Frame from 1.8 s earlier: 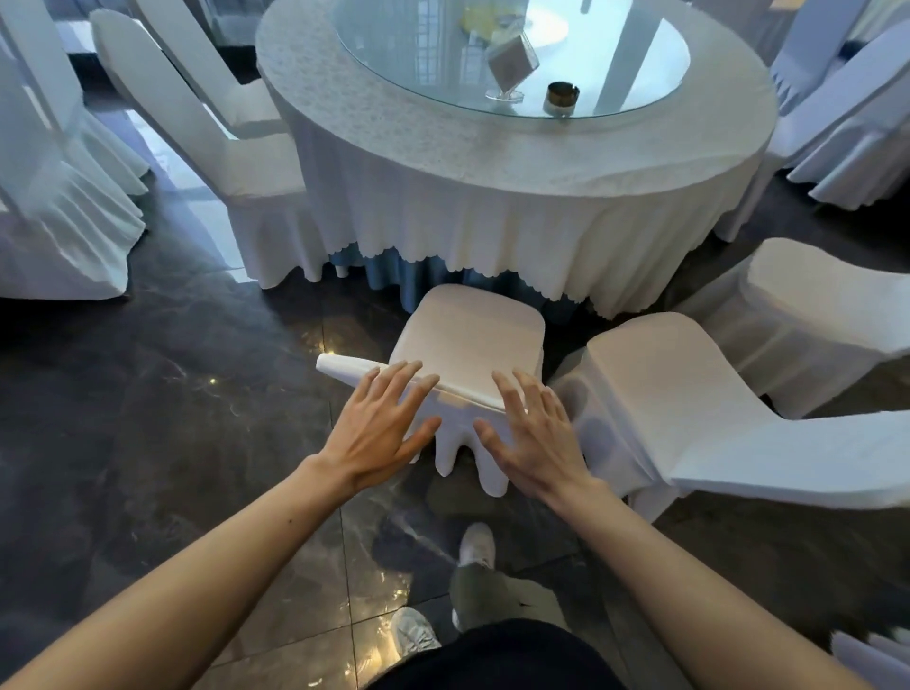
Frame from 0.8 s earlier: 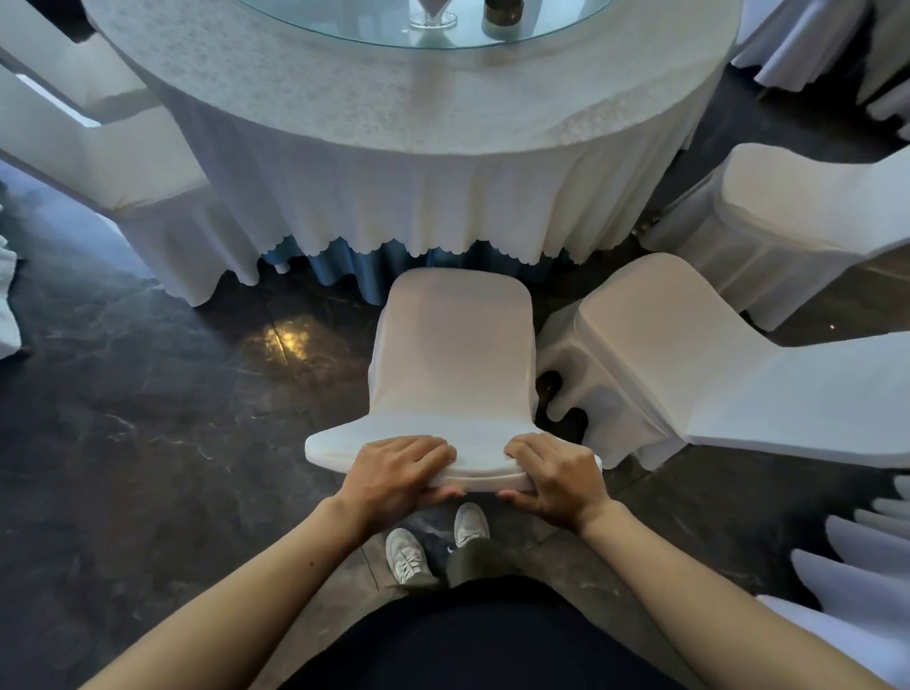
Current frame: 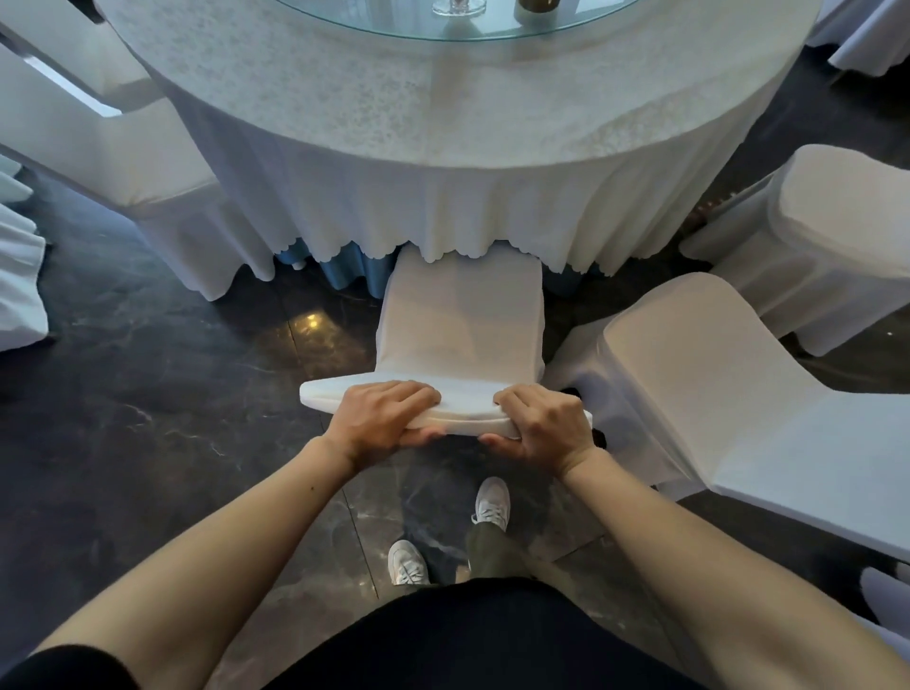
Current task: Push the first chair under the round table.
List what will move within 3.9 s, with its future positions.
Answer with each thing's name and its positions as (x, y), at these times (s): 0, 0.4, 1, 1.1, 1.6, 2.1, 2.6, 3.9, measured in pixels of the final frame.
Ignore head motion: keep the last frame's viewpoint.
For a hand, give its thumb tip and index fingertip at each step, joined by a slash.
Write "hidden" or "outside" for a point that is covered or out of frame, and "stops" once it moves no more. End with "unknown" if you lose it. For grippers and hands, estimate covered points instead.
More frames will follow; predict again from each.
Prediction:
white covered banquet chair: (458, 356) (454, 319) (446, 307) (447, 309) (446, 318) stops
left hand: (441, 419)/(432, 395) (438, 335)/(429, 317) (431, 303)/(424, 284) (435, 307)/(427, 285) (520, 384)/(503, 347) (858, 600)/(828, 525) outside outside
right hand: (483, 426)/(505, 401) (478, 341)/(498, 326) (469, 316)/(489, 305) (475, 317)/(490, 302) (574, 377)/(577, 340) (908, 576)/(890, 503) outside outside

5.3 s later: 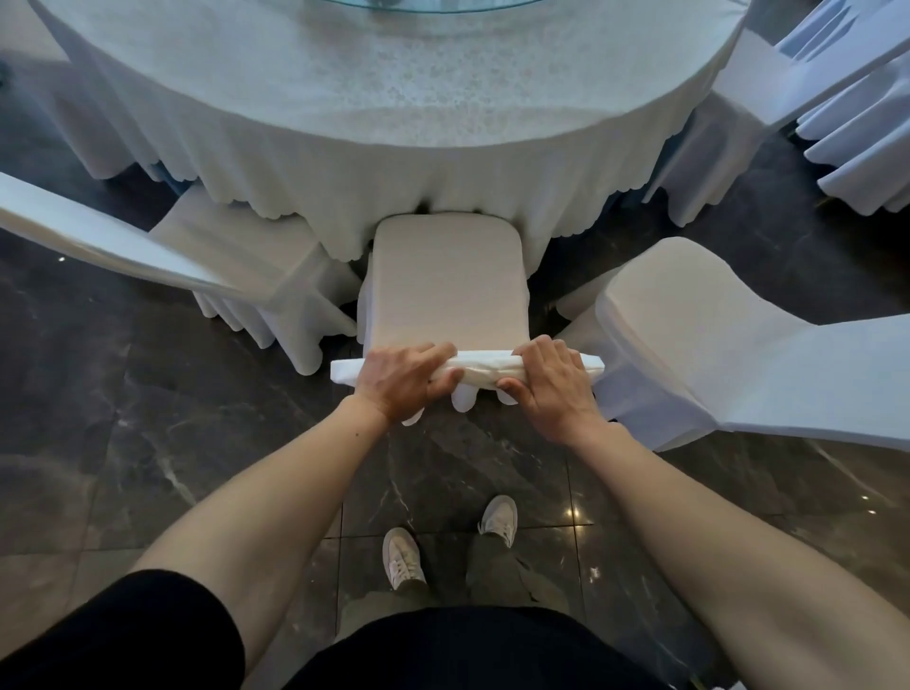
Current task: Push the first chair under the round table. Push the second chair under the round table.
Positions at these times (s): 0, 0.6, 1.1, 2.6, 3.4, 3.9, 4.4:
white covered banquet chair: (452, 320) (447, 284) (445, 281) (444, 297) stops
white covered banquet chair: (718, 349) (718, 349) (718, 349) (718, 349) (718, 349) (710, 337) (705, 333)
left hand: (459, 353)/(445, 349) (441, 287)/(429, 292) (447, 298)/(431, 286) outside outside outside outside
right hand: (500, 368)/(521, 358) (486, 298)/(504, 298) (481, 305)/(496, 291) outside outside outside outside

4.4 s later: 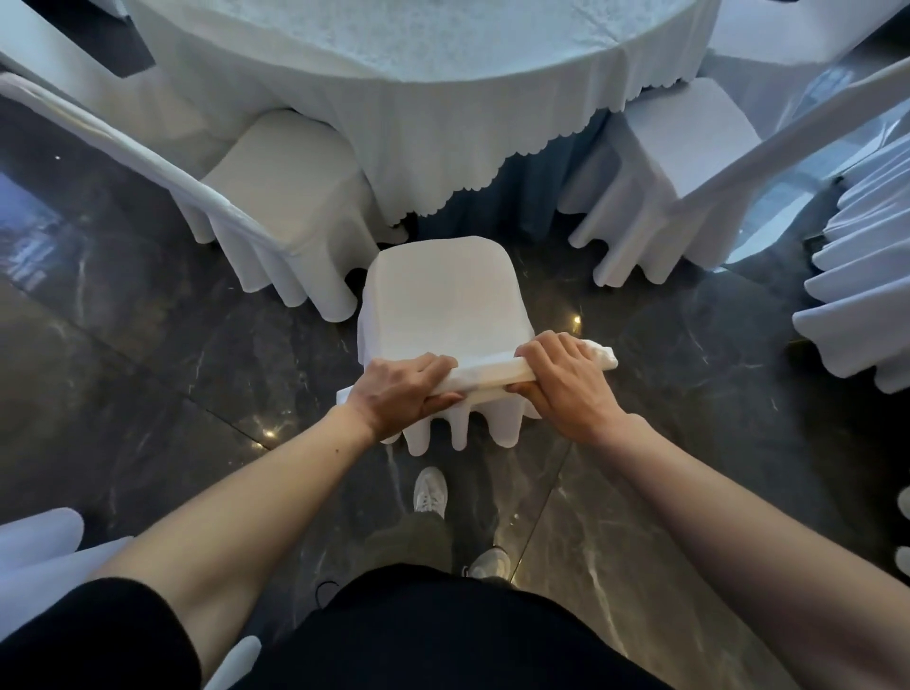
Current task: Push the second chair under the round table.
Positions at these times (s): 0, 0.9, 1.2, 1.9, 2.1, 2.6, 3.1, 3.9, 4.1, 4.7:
white covered banquet chair: (452, 341) (460, 241) (460, 237) (468, 248) stops
left hand: (458, 381)/(446, 358) (472, 189)/(458, 181) (476, 177)/(463, 174) (537, 182)/(530, 152) (632, 173)/(622, 144) (885, 155)/(874, 128) outside outside outside outside
right hand: (508, 372)/(525, 355) (513, 183)/(527, 186) (516, 179)/(530, 173) (577, 169)/(583, 136) (671, 161)/(676, 129) outside outside outside outside outside

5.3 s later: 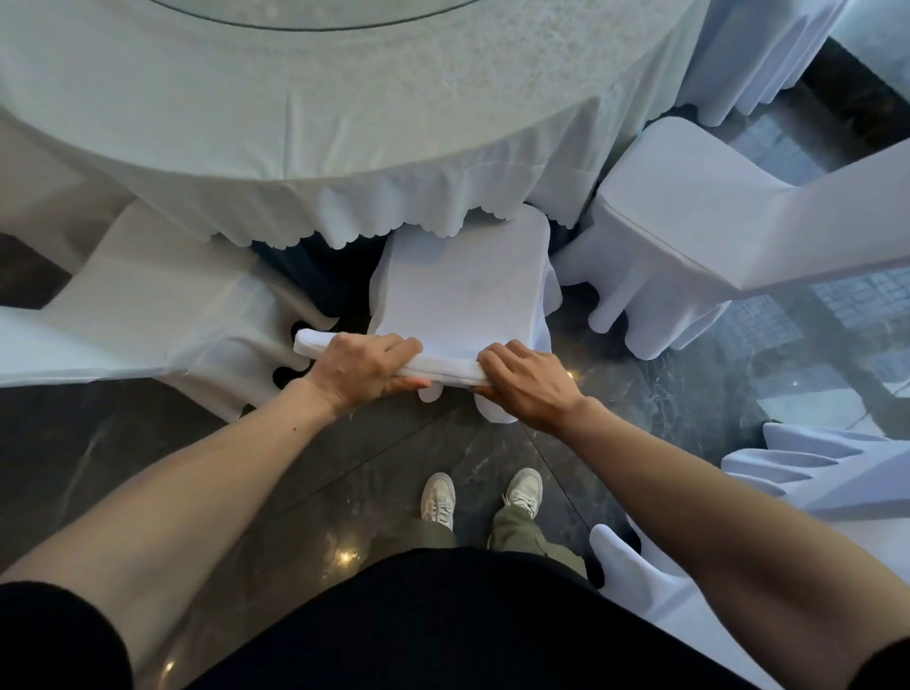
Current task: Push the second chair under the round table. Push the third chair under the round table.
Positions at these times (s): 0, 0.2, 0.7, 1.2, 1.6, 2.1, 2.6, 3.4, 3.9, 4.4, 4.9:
white covered banquet chair: (458, 316) (451, 303) (440, 290) (453, 286) stops
white covered banquet chair: (725, 235) (725, 235) (725, 235) (725, 235) (725, 235) (725, 235) (725, 235) (743, 222) (722, 213) (670, 185) (655, 173)
left hand: (428, 373)/(410, 344) (430, 342)/(408, 319) (422, 298)/(408, 282) (492, 297)/(484, 266) (695, 250)/(680, 217) outside outside outside outside outside outside
right hand: (476, 381)/(490, 363) (477, 353)/(494, 336) (468, 311)/(492, 300) (530, 306)/(534, 275) (736, 255)/(739, 217) outside outside outside outside outside outside

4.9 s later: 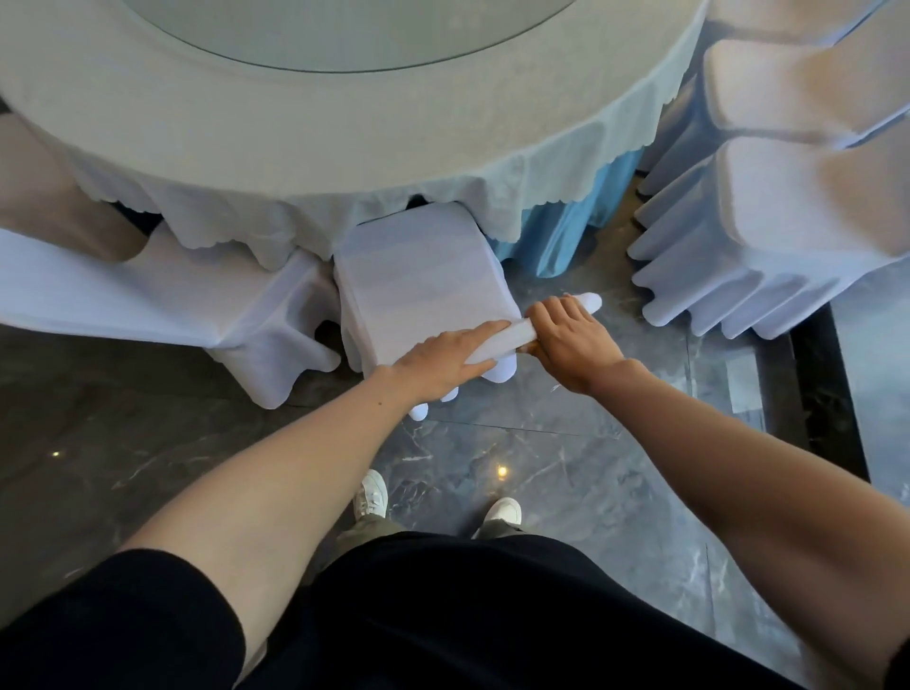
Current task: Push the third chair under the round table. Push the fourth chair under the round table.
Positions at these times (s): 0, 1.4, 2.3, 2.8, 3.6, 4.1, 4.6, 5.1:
white covered banquet chair: (50, 199) (50, 199) (50, 199) (50, 199) (50, 199) (50, 199) (50, 199) (58, 177)
white covered banquet chair: (438, 313) (125, 207) stops
left hand: (493, 354)/(513, 321) (444, 363)/(447, 330) outside outside outside outside outside outside
right hand: (518, 334)/(541, 323) (478, 348)/(482, 309) outside outside outside outside outside outside

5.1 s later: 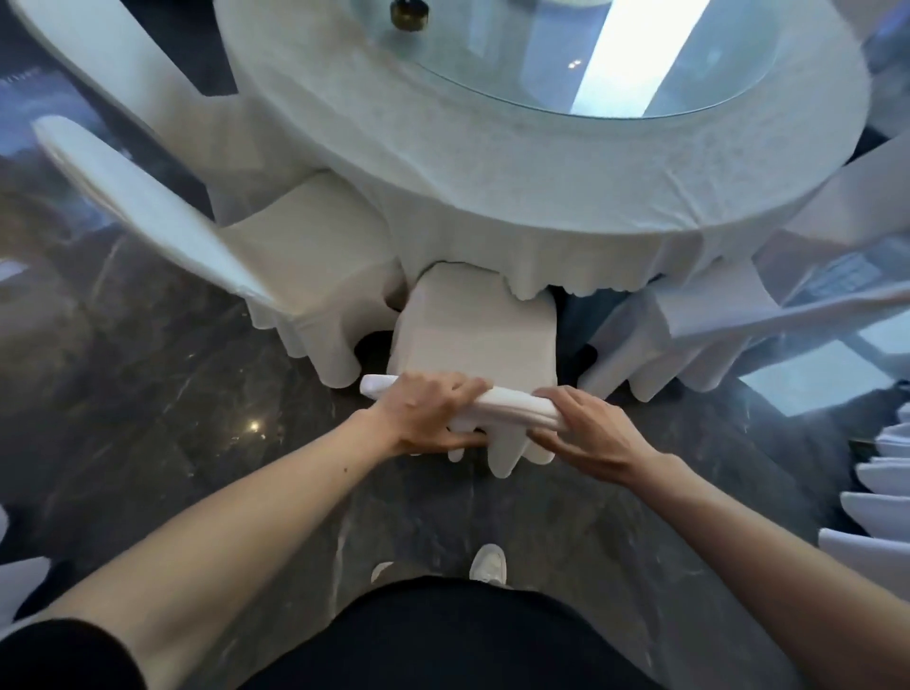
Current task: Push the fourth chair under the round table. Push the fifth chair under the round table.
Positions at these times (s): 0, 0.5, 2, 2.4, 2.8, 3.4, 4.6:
white covered banquet chair: (472, 367) (473, 364) (436, 376) (446, 347) (440, 342) (413, 357) (262, 310)
left hand: (485, 434)/(485, 384) (466, 409)/(478, 390) (363, 404)/(378, 377) (387, 345)/(399, 325) (381, 345)/(389, 326) (350, 358)/(360, 335) (92, 212)/(112, 190)
right hand: (531, 429)/(534, 395) (518, 428)/(554, 414) (409, 428)/(440, 422) (428, 375)/(461, 371) (418, 370)/(457, 374) (385, 384)/(424, 387) (122, 235)/(166, 204)

